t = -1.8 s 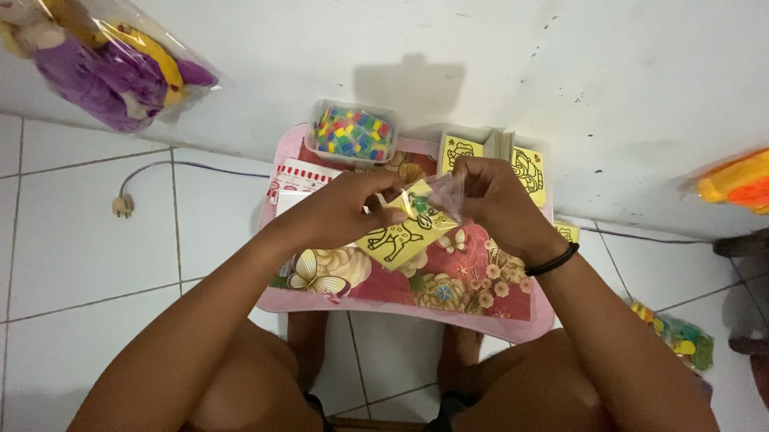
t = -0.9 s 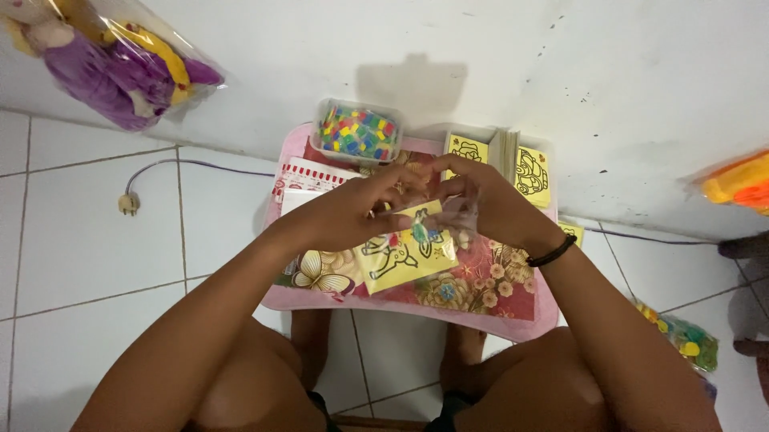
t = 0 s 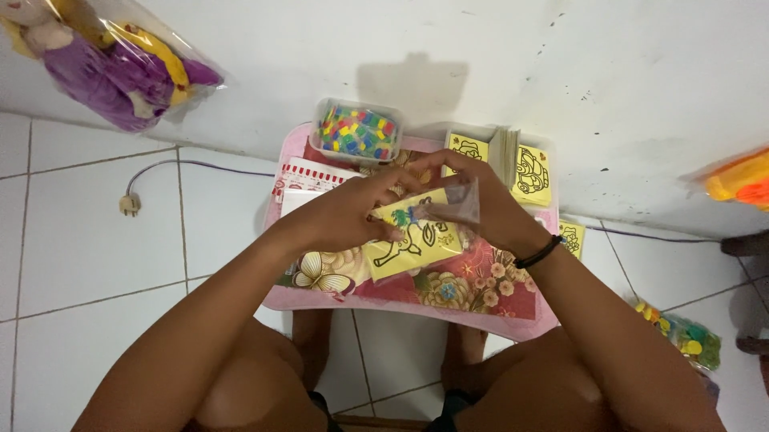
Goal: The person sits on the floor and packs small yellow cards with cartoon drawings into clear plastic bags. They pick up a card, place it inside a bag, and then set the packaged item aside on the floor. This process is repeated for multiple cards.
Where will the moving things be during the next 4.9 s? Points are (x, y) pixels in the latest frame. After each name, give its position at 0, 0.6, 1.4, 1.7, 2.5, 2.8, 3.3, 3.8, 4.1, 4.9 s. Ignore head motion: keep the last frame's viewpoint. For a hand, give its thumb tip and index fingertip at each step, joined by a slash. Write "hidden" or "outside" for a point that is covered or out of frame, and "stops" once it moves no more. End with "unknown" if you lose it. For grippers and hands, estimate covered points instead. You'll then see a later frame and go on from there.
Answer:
clear bag with yellow deer card and colored pieces: (418, 232) (385, 200) (359, 194) (359, 193) (399, 214) (416, 212) (420, 196) (415, 199) (417, 199) (418, 216)
left hand: (404, 235)/(424, 188) (365, 209)/(380, 172) (337, 206)/(351, 167) (334, 206)/(350, 168) (379, 219)/(392, 176) (398, 212)/(413, 168) (411, 221)/(414, 150) (397, 218)/(410, 156) (399, 225)/(412, 162) (402, 235)/(419, 170)
right hand: (418, 213)/(405, 166) (446, 177)/(438, 146) (427, 180)/(436, 167) (443, 167)/(443, 160) (470, 185)/(465, 177) (464, 197)/(457, 185) (454, 187)/(450, 179) (488, 138)/(441, 173) (513, 145)/(488, 180) (428, 222)/(417, 164)

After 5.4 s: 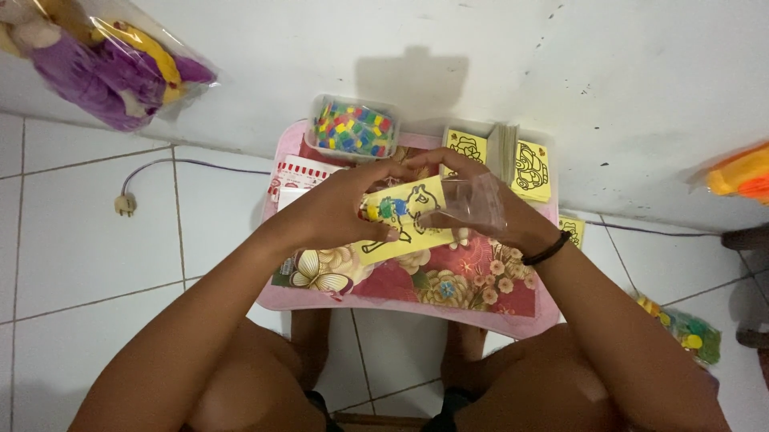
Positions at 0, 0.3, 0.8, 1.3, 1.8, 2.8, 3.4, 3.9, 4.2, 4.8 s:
clear bag with yellow deer card and colored pieces: (412, 217) (411, 218) (412, 216) (409, 201) (412, 158) (425, 186) (423, 187) (426, 211) stops
left hand: (396, 234)/(416, 173) (399, 233)/(418, 170) (403, 232)/(416, 170) (397, 226)/(408, 171) (410, 191)/(396, 145) (385, 167)/(396, 145) (389, 164)/(398, 144) (392, 187)/(405, 147) (390, 189)/(403, 160) (390, 186)/(402, 159)
right hand: (412, 230)/(401, 164) (417, 225)/(404, 166) (406, 229)/(397, 166) (486, 136)/(457, 126) (460, 157)/(434, 145) (461, 168)/(524, 90) (454, 173)/(456, 168) (453, 178)/(451, 179) (452, 175)/(461, 189) (449, 171)/(462, 192)

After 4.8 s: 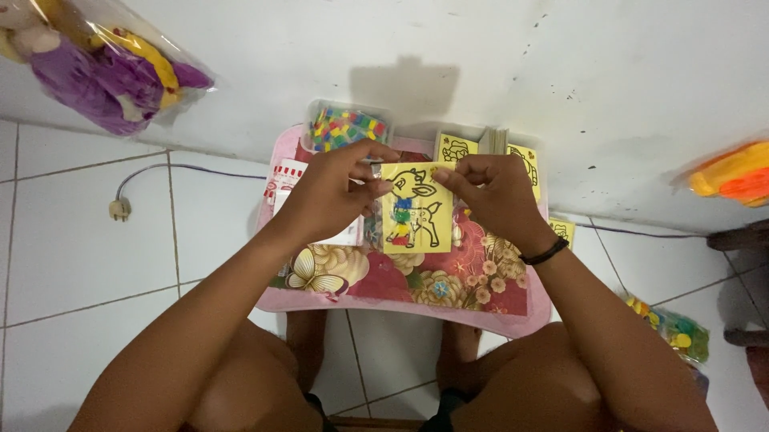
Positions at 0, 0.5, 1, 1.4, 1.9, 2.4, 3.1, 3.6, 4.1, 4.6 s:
clear bag with yellow deer card and colored pieces: (417, 208) (423, 210) (408, 205) (410, 208) (417, 202) (412, 186) (446, 181) (480, 207) (560, 207) (593, 228)
left hand: (384, 184)/(395, 158) (379, 176)/(387, 170) (371, 171)/(382, 173) (372, 170)/(379, 175) (385, 191)/(379, 195) (376, 180)/(369, 191) (396, 220)/(393, 224) (449, 227)/(449, 233) (498, 254)/(504, 249) (557, 231)/(545, 238)
right hand: (441, 170)/(454, 190) (445, 170)/(457, 191) (433, 182)/(435, 147) (439, 185)/(450, 191) (446, 178)/(456, 188) (444, 176)/(445, 178) (480, 175)/(477, 177) (518, 192)/(512, 196) (596, 195)/(594, 203) (632, 219)/(631, 225)

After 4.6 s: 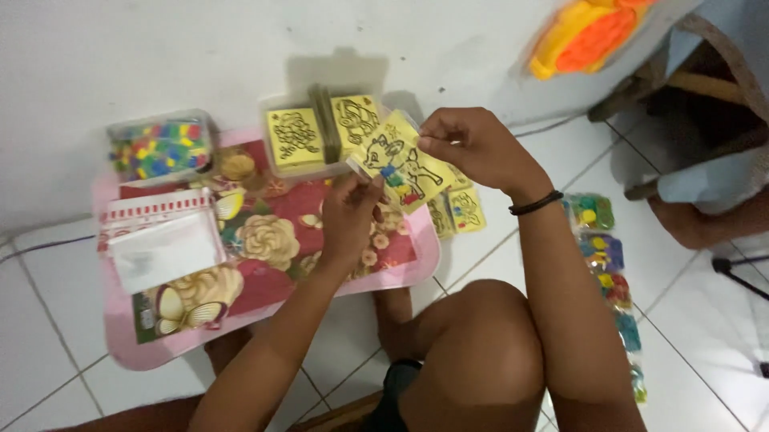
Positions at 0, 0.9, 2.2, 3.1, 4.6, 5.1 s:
clear bag with yellow deer card and colored pieces: (401, 162) (478, 183) (461, 204) hidden hidden hidden
left hand: (377, 178)/(373, 188) (424, 204)/(430, 191) (403, 195)/(409, 194) (156, 288)/(165, 268) stops
right hand: (423, 141)/(425, 147) (492, 177)/(493, 179) (438, 187)/(436, 187) (163, 257)/(189, 243) (233, 232)/(251, 236) (246, 233)/(244, 235)

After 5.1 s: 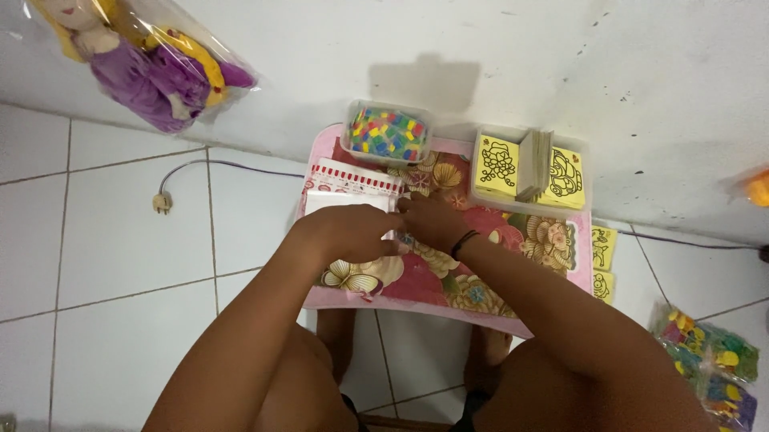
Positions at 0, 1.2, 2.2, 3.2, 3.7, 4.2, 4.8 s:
empty clear plastic bag: (354, 214) (361, 223) (369, 226) (440, 200) (487, 221) (490, 217) (490, 205)
left hand: (399, 248)/(399, 235) (399, 249)/(399, 236) (400, 250)/(402, 238) (418, 215)/(423, 163) (470, 232)/(471, 212) (460, 214)/(462, 213) (455, 217)/(459, 202)
right hand: (409, 223)/(407, 225) (407, 237)/(400, 228) (428, 248)/(417, 237) (489, 195)/(481, 189) (513, 202)/(503, 201) (499, 212)/(491, 198) (501, 192)/(500, 198)

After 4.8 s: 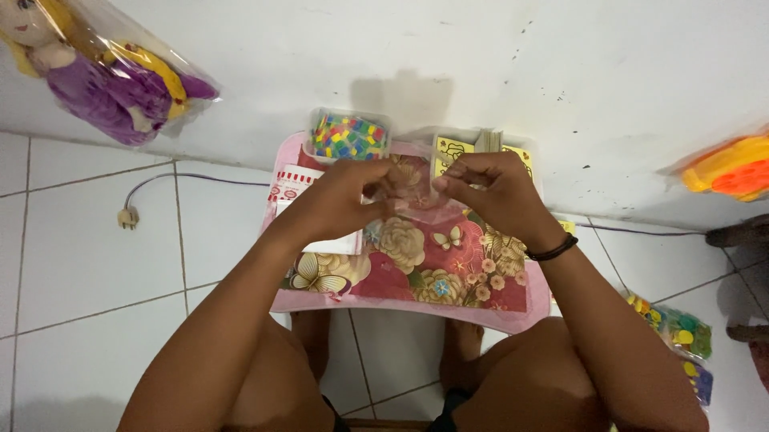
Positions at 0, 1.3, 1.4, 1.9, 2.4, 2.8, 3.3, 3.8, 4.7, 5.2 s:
empty clear plastic bag: (418, 192) (416, 163) (415, 163) (416, 165) (416, 168) (414, 171) (407, 161) (402, 177) (410, 180) (403, 184)
yellow card with grape drawing: (452, 156) (452, 156) (452, 156) (452, 156) (452, 156) (452, 156) (452, 156) (452, 156) (471, 132) (503, 146)
left hand: (399, 209)/(403, 195) (413, 187)/(385, 133) (415, 191)/(396, 153) (400, 195)/(400, 186) (395, 182)/(394, 171) (408, 206)/(407, 171) (391, 181)/(394, 174) (374, 190)/(376, 182) (379, 193)/(384, 186) (385, 198)/(391, 193)
right hand: (442, 185)/(442, 190) (439, 162)/(435, 166) (433, 166)/(430, 166) (438, 159)/(433, 167) (440, 163)/(436, 166) (447, 161)/(444, 163) (470, 136)/(457, 142) (455, 189)/(456, 174) (502, 141)/(494, 128) (547, 123)/(540, 119)

